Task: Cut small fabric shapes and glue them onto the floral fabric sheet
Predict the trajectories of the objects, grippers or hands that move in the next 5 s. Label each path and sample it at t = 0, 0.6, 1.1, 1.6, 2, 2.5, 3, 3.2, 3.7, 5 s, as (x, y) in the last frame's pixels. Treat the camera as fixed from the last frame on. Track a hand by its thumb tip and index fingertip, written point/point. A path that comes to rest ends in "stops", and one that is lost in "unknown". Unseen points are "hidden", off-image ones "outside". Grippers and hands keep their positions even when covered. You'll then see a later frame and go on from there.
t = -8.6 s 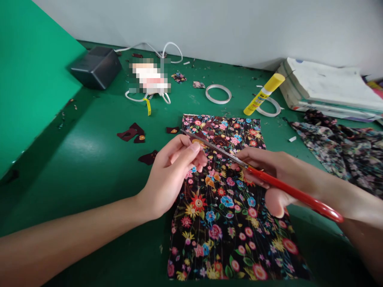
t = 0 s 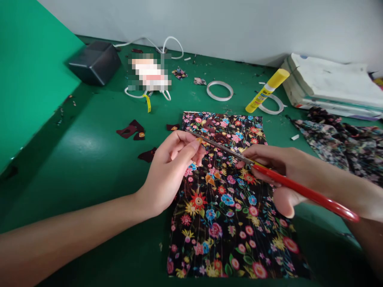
red and yellow handled scissors: (256, 165) (255, 165) (256, 165) (258, 150) (261, 137) (261, 137) (246, 136) (242, 139) stops
left hand: (198, 141)/(198, 149) (198, 140)/(198, 149) (199, 141)/(197, 149) (201, 143)/(199, 150) (211, 176)/(220, 187) (195, 155)/(205, 163) (203, 151)/(205, 145) (202, 151)/(203, 153) (201, 152)/(202, 157) (209, 159)/(213, 167)
right hand: (253, 175)/(236, 163) (262, 176)/(236, 165) (253, 182)/(233, 162) unknown

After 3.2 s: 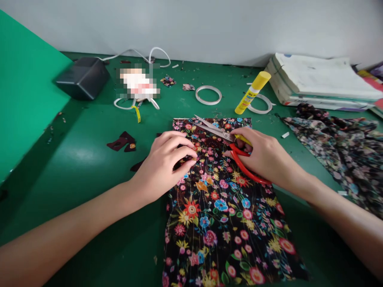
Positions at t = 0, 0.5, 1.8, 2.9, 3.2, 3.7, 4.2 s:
red and yellow handled scissors: (233, 142) (232, 143) (231, 143) (255, 119) (259, 117) (258, 118) (258, 125)
left hand: (194, 159)/(195, 160) (192, 160)/(193, 165) (200, 167)/(204, 174) unknown
right hand: (235, 152)/(229, 137) (232, 151)/(228, 136) (227, 151)/(227, 136) (246, 125)/(247, 126) (251, 119)/(246, 122) (251, 120)/(245, 122) (239, 138)/(242, 134)

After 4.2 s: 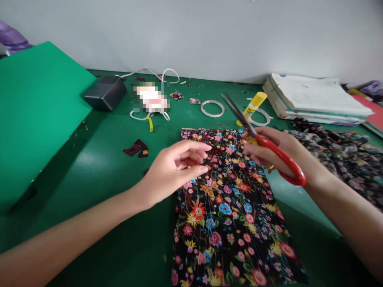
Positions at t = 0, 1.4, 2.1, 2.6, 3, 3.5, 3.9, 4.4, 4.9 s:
red and yellow handled scissors: (257, 137) (250, 169) (243, 181) stops
left hand: (208, 168)/(209, 153) (205, 165)/(213, 176) (198, 161)/(208, 180) stops
right hand: (241, 148)/(243, 144) (239, 189)/(231, 167) (230, 195)/(227, 182) (228, 198)/(226, 183) (227, 198)/(227, 184) (227, 201)/(226, 185) (228, 201)/(225, 183) (226, 199)/(225, 183) (226, 199)/(226, 184)

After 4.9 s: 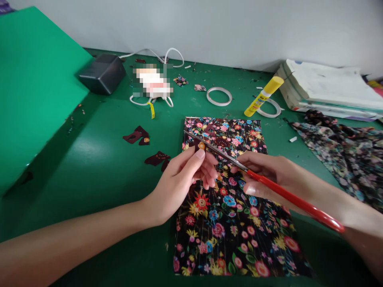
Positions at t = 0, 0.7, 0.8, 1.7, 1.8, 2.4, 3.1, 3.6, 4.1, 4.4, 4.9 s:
left hand: (205, 150)/(216, 167) (204, 149)/(218, 165) (204, 148)/(219, 163) (200, 146)/(215, 156) (201, 146)/(210, 158) (202, 148)/(202, 159) (200, 148)/(198, 160) (203, 149)/(200, 161) (205, 150)/(200, 164) (206, 150)/(200, 163) (205, 148)/(202, 159)

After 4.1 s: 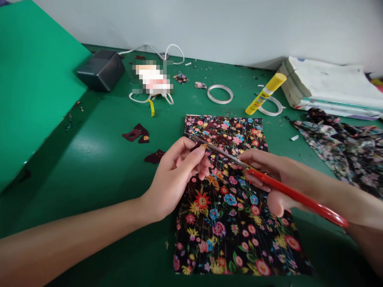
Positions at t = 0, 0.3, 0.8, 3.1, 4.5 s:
right hand: (244, 197)/(233, 168) (242, 194)/(231, 169) (242, 186)/(233, 171) (253, 197)/(235, 173) (252, 199)/(236, 176)

